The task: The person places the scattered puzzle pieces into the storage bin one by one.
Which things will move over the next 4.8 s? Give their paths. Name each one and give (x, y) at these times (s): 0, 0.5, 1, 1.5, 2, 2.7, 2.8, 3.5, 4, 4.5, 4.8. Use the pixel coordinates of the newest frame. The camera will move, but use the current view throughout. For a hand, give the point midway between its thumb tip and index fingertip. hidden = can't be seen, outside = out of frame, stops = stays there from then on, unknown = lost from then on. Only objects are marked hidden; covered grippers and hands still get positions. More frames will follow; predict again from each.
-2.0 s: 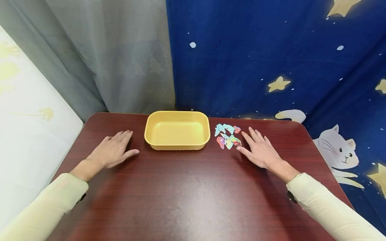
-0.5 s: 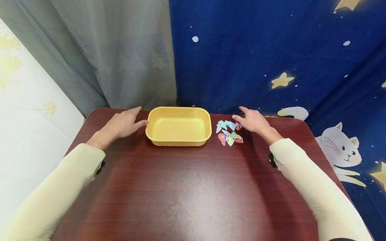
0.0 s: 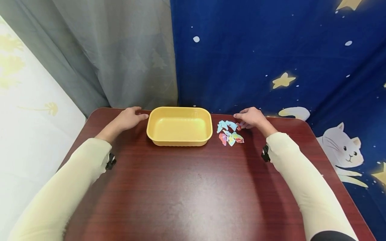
light blue puzzle piece: (232, 125) (232, 125) (232, 125) (232, 125) (232, 125) (229, 124) (229, 124) (230, 124) (231, 124) (229, 118) (226, 115)
left hand: (139, 111) (145, 116) (145, 119) stops
right hand: (234, 116) (233, 121) (230, 124) (228, 127) (229, 128) (228, 129) (229, 129) (231, 126) (231, 124) (229, 118) (225, 116)

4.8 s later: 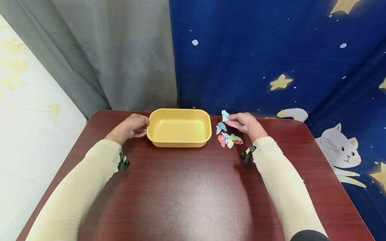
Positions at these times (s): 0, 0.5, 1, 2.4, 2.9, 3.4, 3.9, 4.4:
light blue puzzle piece: (225, 116) (216, 115) (207, 117) (181, 124) (175, 123) (170, 125) (165, 125) (163, 125)
right hand: (224, 117) (216, 114) (206, 116) (180, 122) (174, 122) (168, 124) (164, 124) (163, 125)

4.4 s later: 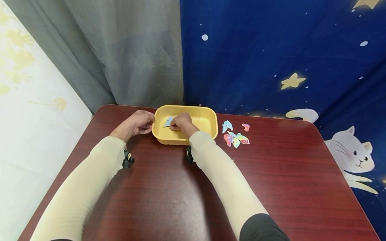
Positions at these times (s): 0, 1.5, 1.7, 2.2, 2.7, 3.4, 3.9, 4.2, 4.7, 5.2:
right hand: (168, 123) (183, 117) (185, 117) (194, 119) (209, 121) (227, 127) (237, 132) (239, 134) (242, 138) (241, 139)

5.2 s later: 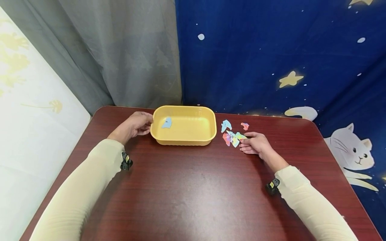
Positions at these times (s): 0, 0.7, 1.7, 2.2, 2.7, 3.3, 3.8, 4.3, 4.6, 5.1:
green and red puzzle piece: (241, 137) (241, 137) (242, 135) (244, 124) (241, 115) (230, 106) (216, 106) (203, 108) (198, 111) (188, 115)
right hand: (240, 138) (238, 141) (239, 139) (241, 127) (240, 117) (231, 107) (217, 107) (205, 109) (198, 111) (189, 116)

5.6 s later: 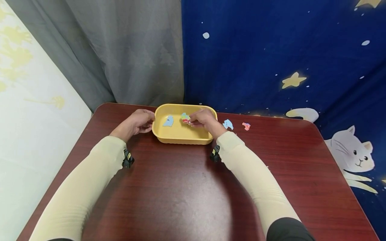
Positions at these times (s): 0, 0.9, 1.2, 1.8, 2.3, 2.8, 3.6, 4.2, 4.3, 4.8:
right hand: (186, 119) (180, 120) (180, 121) (182, 121) (191, 117) (203, 115) (220, 121) (229, 128) (230, 131) (232, 139)

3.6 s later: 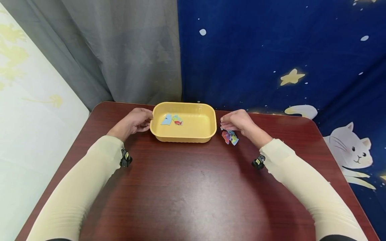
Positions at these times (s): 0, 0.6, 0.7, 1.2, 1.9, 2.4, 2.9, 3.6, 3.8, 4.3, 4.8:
blue and yellow puzzle piece: (233, 138) (233, 138) (233, 138) (233, 138) (233, 136) (233, 136) (232, 134) (232, 119) (232, 116) (224, 109) (213, 108)
right hand: (218, 119) (228, 126) (228, 129) (231, 137) (231, 140) (230, 142) (229, 140) (230, 125) (229, 121) (224, 112) (215, 110)

